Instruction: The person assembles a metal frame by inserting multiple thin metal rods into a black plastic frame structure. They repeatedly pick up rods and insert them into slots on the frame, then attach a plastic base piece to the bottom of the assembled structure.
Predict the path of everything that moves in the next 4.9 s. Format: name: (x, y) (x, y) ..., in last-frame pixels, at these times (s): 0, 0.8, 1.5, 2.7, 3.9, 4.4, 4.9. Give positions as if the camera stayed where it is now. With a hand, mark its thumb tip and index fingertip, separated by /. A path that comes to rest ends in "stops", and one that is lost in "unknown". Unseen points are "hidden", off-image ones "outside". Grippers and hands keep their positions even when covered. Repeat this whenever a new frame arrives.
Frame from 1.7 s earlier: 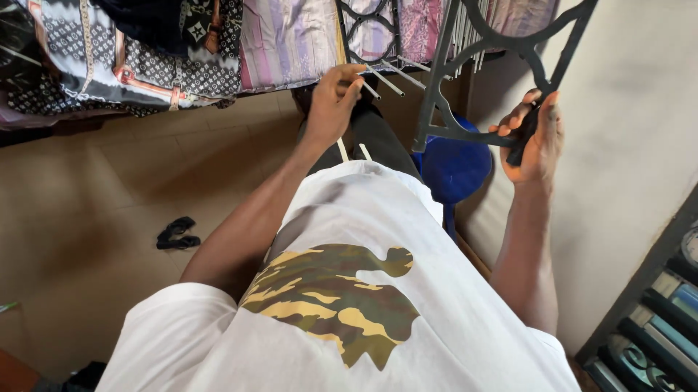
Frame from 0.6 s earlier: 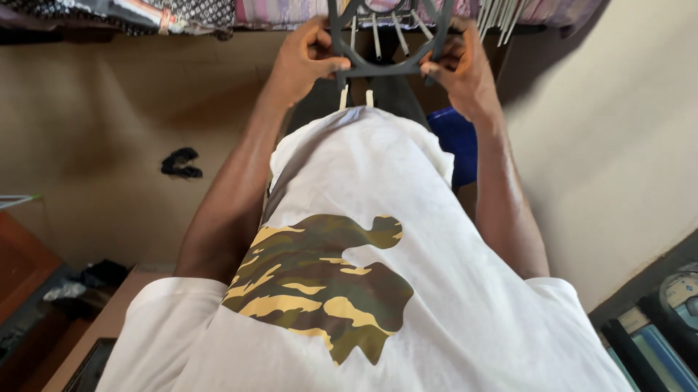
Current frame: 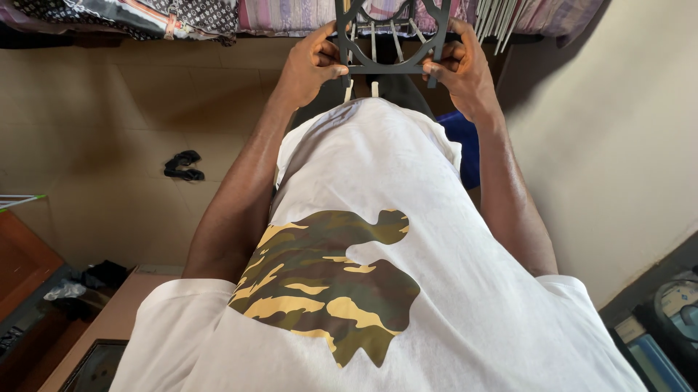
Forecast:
black plastic frame panel: (390, 24) (394, 24) (395, 26) (396, 24) (323, 15) (310, 9) outside
black plastic frame panel with metal rods: (381, 11) (381, 11) (381, 11) (381, 11) (381, 11) (381, 11) outside
left hand: (344, 72)/(344, 22) (347, 68)/(342, 15) (348, 73)/(345, 21) (349, 67)/(342, 19) outside outside (278, 1)/outside
right hand: (422, 67)/(441, 23) (424, 68)/(446, 23) (426, 70)/(447, 24) (425, 66)/(446, 20) (319, 56)/outside outside outside

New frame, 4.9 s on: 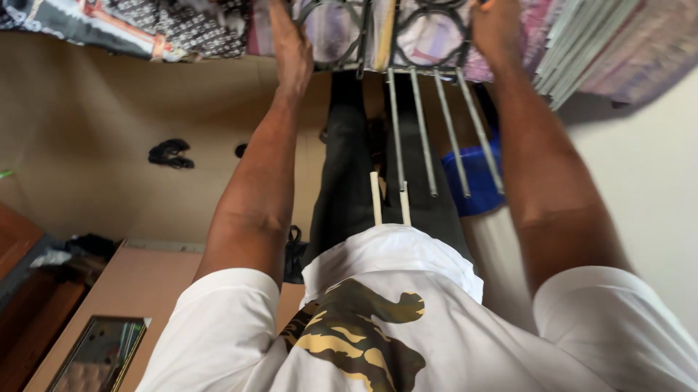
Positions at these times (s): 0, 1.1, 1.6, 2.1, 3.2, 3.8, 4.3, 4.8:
black plastic frame panel: (330, 27) (318, 95) (318, 95) hidden hidden hidden hidden hidden
black plastic frame panel with metal rods: (431, 33) (465, 66) (373, 142) (348, 119) (350, 119) (354, 113) stops
left hand: (299, 33)/outside (402, 143)/(396, 104) (328, 139)/(341, 121) (285, 155)/(263, 119) (302, 119)/(271, 92) (310, 114)/(279, 85) (311, 110)/(282, 77) (310, 111)/(279, 84)
right hand: (472, 8)/(483, 6) (454, 81)/(482, 60) unknown

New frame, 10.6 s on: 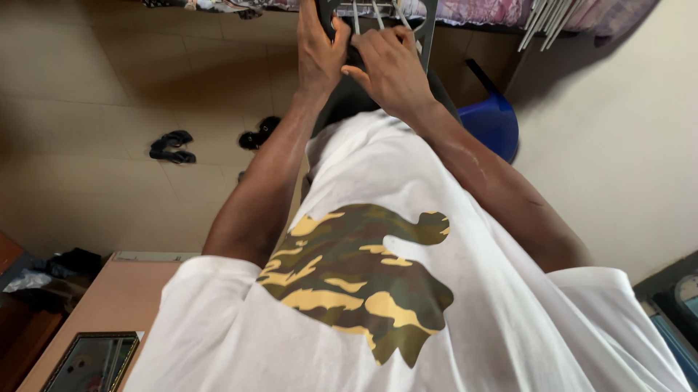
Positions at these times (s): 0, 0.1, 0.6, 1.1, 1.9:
black plastic frame panel with metal rods: (378, 17) (378, 13) (384, 9) (390, 19) (393, 19)
left hand: (337, 18)/outside (336, 13)/outside (329, 19)/(332, 34) (336, 17)/(338, 22) (333, 10)/(338, 23)
right hand: (348, 73)/(357, 41) (346, 67)/(353, 40) (347, 67)/(355, 44) (356, 67)/(364, 44) (359, 66)/(369, 43)

